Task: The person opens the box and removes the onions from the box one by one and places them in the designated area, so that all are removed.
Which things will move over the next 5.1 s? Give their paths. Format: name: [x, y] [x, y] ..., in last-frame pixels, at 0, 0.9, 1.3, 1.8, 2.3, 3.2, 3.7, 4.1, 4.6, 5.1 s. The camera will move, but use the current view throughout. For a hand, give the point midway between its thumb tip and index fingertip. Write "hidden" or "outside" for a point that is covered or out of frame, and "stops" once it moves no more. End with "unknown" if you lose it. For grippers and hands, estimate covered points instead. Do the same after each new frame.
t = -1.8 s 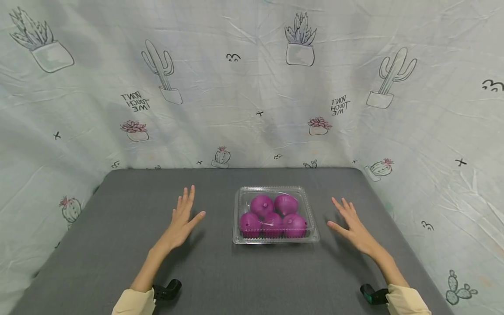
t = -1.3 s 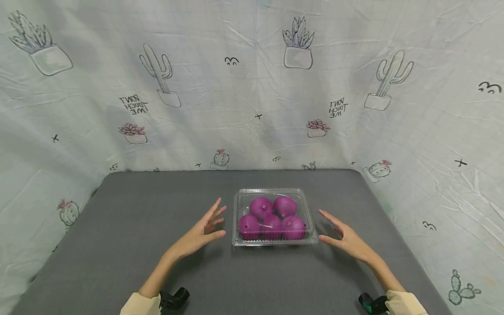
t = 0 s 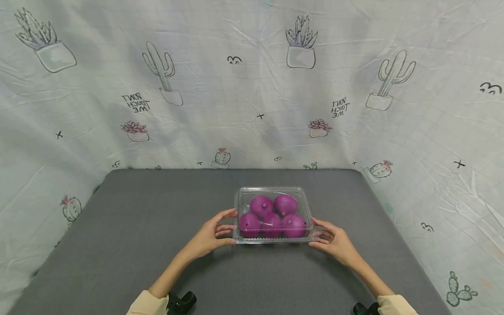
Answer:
left hand: [232, 228] [233, 228] [234, 231] [233, 231] [233, 233] [232, 234] [235, 239] [234, 239] [234, 237] [232, 233]

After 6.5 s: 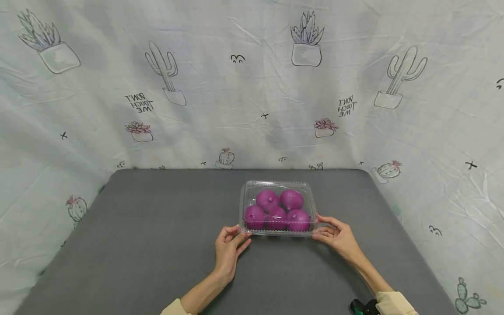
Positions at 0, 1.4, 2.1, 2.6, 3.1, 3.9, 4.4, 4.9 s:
clear plastic clamshell box: [278, 209] [277, 211] [275, 215] [277, 210] [272, 203] [280, 212] [280, 227] [279, 227]
left hand: [240, 233] [241, 236] [241, 242] [239, 235] [231, 219] [236, 151] [230, 152] [238, 156]
right hand: [314, 230] [314, 231] [314, 233] [314, 226] [310, 229] [324, 247] [331, 265] [327, 274]

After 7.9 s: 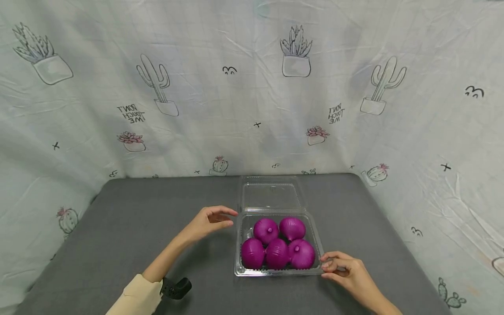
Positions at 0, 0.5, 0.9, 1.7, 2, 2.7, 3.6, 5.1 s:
purple onion: [253, 253] [253, 253] [253, 253] [253, 255] [253, 255] [251, 247] [230, 235] [212, 223]
left hand: [230, 221] [232, 238] [240, 245] [249, 251] [254, 253] [252, 247] [228, 236] [211, 225]

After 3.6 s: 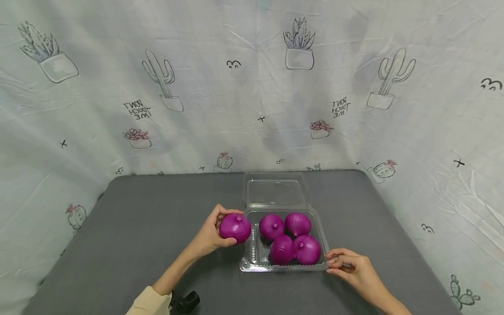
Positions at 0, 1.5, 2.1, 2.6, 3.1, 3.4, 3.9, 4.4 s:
purple onion: [235, 228] [217, 217] [213, 203] [210, 195] [213, 192] [215, 191] [217, 191] [221, 194]
left hand: [233, 230] [216, 220] [212, 204] [210, 195] [212, 192] [215, 190] [217, 192] [220, 195]

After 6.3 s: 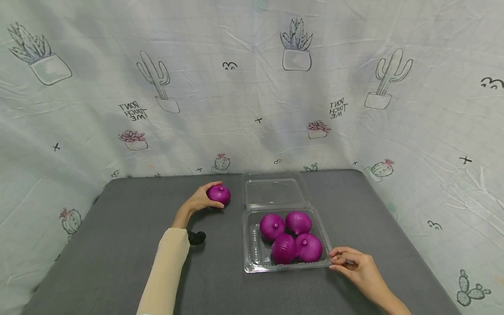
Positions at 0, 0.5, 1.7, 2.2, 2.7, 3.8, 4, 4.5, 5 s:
left hand: [219, 195] [219, 194] [220, 195] [220, 194] [218, 194] [214, 195] [207, 193] [200, 199] [210, 213]
right hand: [331, 271] [336, 264] [335, 256] stops

